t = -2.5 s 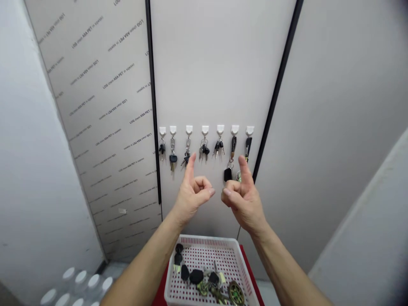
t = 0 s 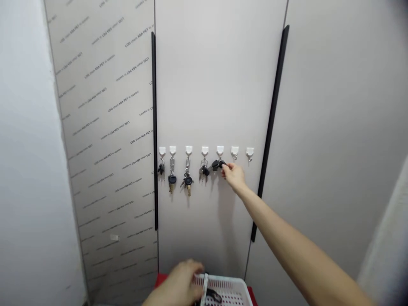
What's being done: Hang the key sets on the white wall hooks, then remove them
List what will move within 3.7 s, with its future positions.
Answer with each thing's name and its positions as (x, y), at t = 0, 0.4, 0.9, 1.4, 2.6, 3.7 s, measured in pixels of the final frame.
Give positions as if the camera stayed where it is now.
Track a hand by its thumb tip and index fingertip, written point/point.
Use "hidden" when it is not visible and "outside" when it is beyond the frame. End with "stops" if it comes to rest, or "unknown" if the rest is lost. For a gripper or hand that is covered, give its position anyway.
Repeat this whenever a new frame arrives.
small bunch of black-headed keys: (217, 166) (220, 149) (222, 272) hidden hidden hidden
bunch of black and silver keys on ring: (204, 171) (205, 170) (207, 153) (207, 152) (202, 149) hidden
right hand: (222, 165)/(220, 167) (224, 144)/(222, 148) (223, 264)/(223, 270) (217, 300)/(212, 304) (204, 141)/(203, 144) (202, 296)/outside

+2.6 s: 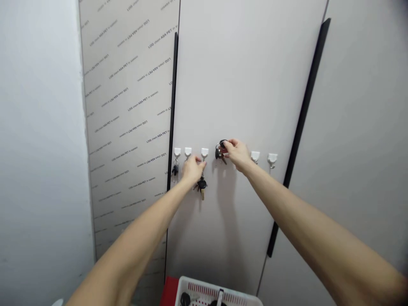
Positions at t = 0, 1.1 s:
left hand: (206, 164)/(202, 163) outside
right hand: (224, 144)/(223, 147) outside

